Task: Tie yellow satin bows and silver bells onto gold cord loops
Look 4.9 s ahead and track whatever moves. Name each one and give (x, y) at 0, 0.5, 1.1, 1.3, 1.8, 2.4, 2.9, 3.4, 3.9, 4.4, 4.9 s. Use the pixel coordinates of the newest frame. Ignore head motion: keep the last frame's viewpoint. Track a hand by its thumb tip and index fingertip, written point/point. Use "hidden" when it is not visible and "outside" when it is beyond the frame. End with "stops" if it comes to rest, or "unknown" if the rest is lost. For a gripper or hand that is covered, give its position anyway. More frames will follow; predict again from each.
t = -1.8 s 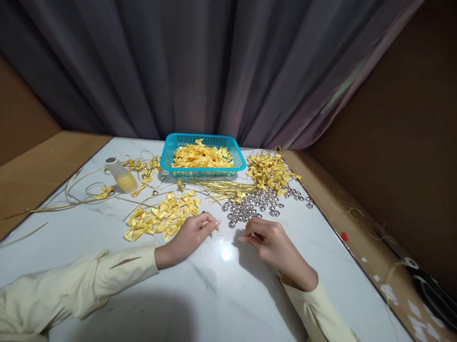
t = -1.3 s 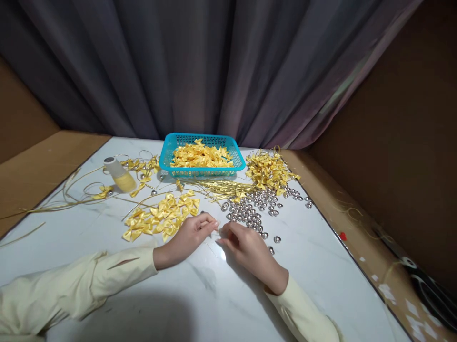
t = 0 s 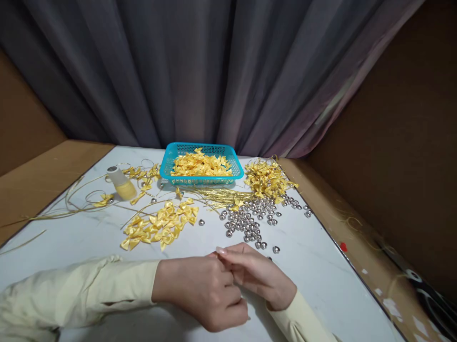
yellow satin bow: hidden hidden hidden hidden hidden (169, 234) (175, 241) (177, 249) (223, 236) (225, 235) (222, 229)
needle with yellow thread: (216, 250) (229, 243) (227, 253) (210, 261) (212, 248) (228, 234) (229, 239) (228, 236) (232, 233) stops
left hand: (245, 310)/(226, 304) (250, 304)/(232, 299) (235, 306)/(226, 311) (226, 308)/(221, 312) (230, 314)/(224, 313) (175, 238)/(169, 239) (175, 243)/(172, 247) (170, 253)/(171, 255) (226, 235)/(222, 231) (226, 226)/(219, 242) (224, 221)/(213, 236)
right hand: (217, 249)/(215, 265) (235, 247)/(229, 243) (226, 246)/(225, 279) (215, 265)/(207, 267) (216, 255)/(218, 257) (235, 240)/(232, 229) (237, 241)/(232, 221) (235, 239)/(231, 233) (238, 233)/(232, 229) (231, 229)/(235, 229) (232, 232)/(230, 231)

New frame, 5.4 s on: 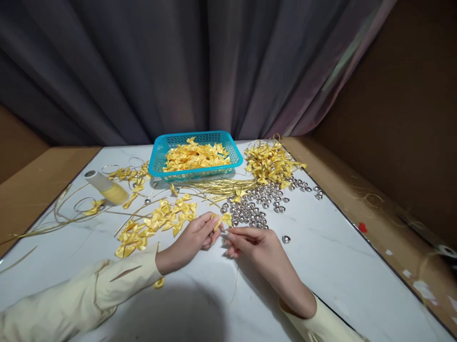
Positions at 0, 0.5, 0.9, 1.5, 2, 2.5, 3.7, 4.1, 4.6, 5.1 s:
left hand: (221, 216)/(216, 232) (222, 218)/(212, 236) (222, 219)/(212, 237) (221, 217)/(212, 235) (221, 218)/(212, 235) (222, 222)/(214, 239) (225, 222)/(213, 236) (224, 225)/(215, 241) (221, 235)/(221, 245) (219, 240)/(225, 248)
right hand: (224, 234)/(222, 235) (223, 235)/(222, 246) (223, 235)/(224, 251) (228, 235)/(230, 256) (229, 236)/(231, 257) (229, 238)/(235, 261) (232, 242)/(222, 249) (231, 242)/(221, 247) (234, 246)/(221, 241) (236, 247)/(222, 247)

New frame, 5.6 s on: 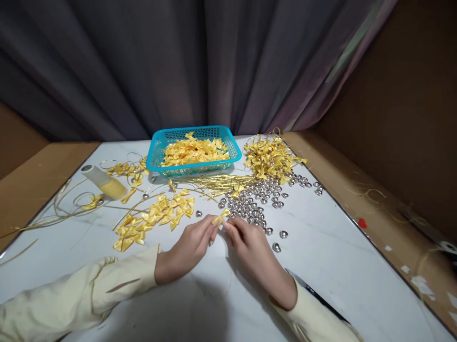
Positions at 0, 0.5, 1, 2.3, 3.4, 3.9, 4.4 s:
yellow satin bow: (221, 219) (223, 224) (227, 228) (221, 217) (223, 219) stops
needle with yellow thread: (223, 221) (225, 232) hidden (226, 224) stops
left hand: (215, 223)/(212, 238) (213, 232)/(220, 240) (213, 238)/(224, 241) (217, 217)/(219, 232) (219, 218)/(213, 234) (220, 220)/(214, 236) (222, 224)/(211, 240)
right hand: (227, 222)/(228, 239) (228, 234)/(237, 251) (232, 241)/(239, 255) (232, 230)/(230, 248) (232, 233)/(234, 251) (232, 234)/(227, 249) (232, 238)/(220, 243)

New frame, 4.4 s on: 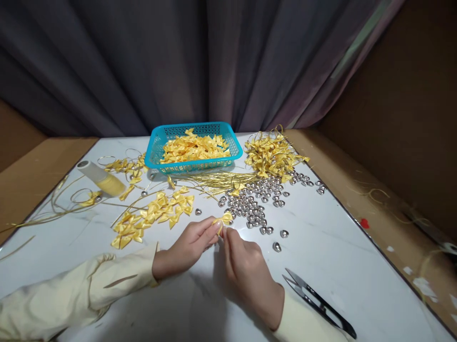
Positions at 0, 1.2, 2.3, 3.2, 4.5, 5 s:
yellow satin bow: (224, 220) (223, 231) (230, 253) (228, 247) (229, 265) (227, 250)
needle with yellow thread: (224, 226) (237, 228) (227, 240) (233, 220) (235, 223) (284, 187)
left hand: (221, 224)/(210, 240) (210, 235)/(226, 234) (230, 248)/(228, 268) (225, 242)/(221, 261) (232, 258)/(220, 277) (226, 249)/(213, 264)
right hand: (232, 238)/(219, 243) (234, 241)/(223, 250) (226, 231)/(231, 218) (232, 212)/(235, 224) (237, 209)/(251, 231) (286, 184)/(296, 208)

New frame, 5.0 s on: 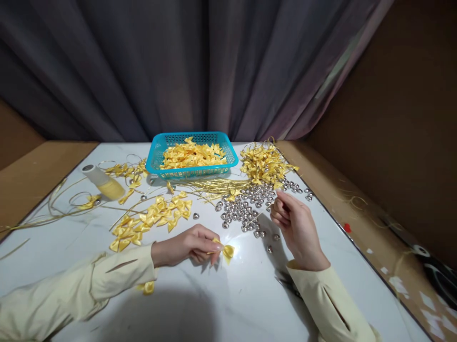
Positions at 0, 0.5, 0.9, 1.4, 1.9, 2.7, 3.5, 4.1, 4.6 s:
yellow satin bow: (224, 249) (222, 246) (221, 248) (224, 241) (220, 251) (219, 255) (219, 248) (219, 247) (223, 231)
needle with yellow thread: (275, 192) (250, 207) (227, 239) (227, 230) (235, 224) (222, 246) (221, 240) (226, 233) (231, 227)
left hand: (223, 248)/(210, 263) (219, 243)/(211, 259) (220, 243)/(211, 258) (224, 235)/(216, 252) (225, 246)/(208, 259) (225, 255)/(206, 265) (224, 246)/(207, 261) (227, 247)/(208, 263) (219, 220)/(216, 233)
right hand: (276, 189)/(285, 211) (254, 202)/(252, 220) (224, 238)/(226, 256) (228, 222)/(233, 243) (238, 222)/(233, 201) (233, 247)/(235, 262) (229, 246)/(224, 250) (226, 246)/(222, 249) (240, 230)/(236, 243)

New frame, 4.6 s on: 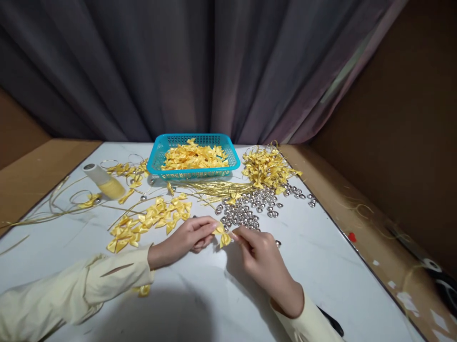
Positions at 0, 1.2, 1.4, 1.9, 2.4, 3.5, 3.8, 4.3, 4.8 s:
yellow satin bow: (221, 236) (223, 241) (222, 243) (222, 246) (221, 245) stops
needle with yellow thread: (230, 232) (226, 232) (226, 233) (224, 235) (223, 235) (223, 237) (222, 239) (225, 240) (227, 237)
left hand: (218, 225)/(214, 237) (221, 231)/(211, 249) (221, 232)/(212, 248) (224, 241)/(213, 254) (222, 239)/(210, 252) (220, 236)/(203, 251) (222, 239)/(206, 255) (222, 239)/(202, 253) (222, 237)/(202, 252)
right hand: (240, 235)/(235, 249) (228, 228)/(228, 245) (226, 228)/(228, 246) (225, 232)/(226, 249) (225, 231)/(229, 249) (227, 241)/(226, 238) (222, 236)/(223, 247) (227, 232)/(228, 243) (227, 229)/(227, 247)

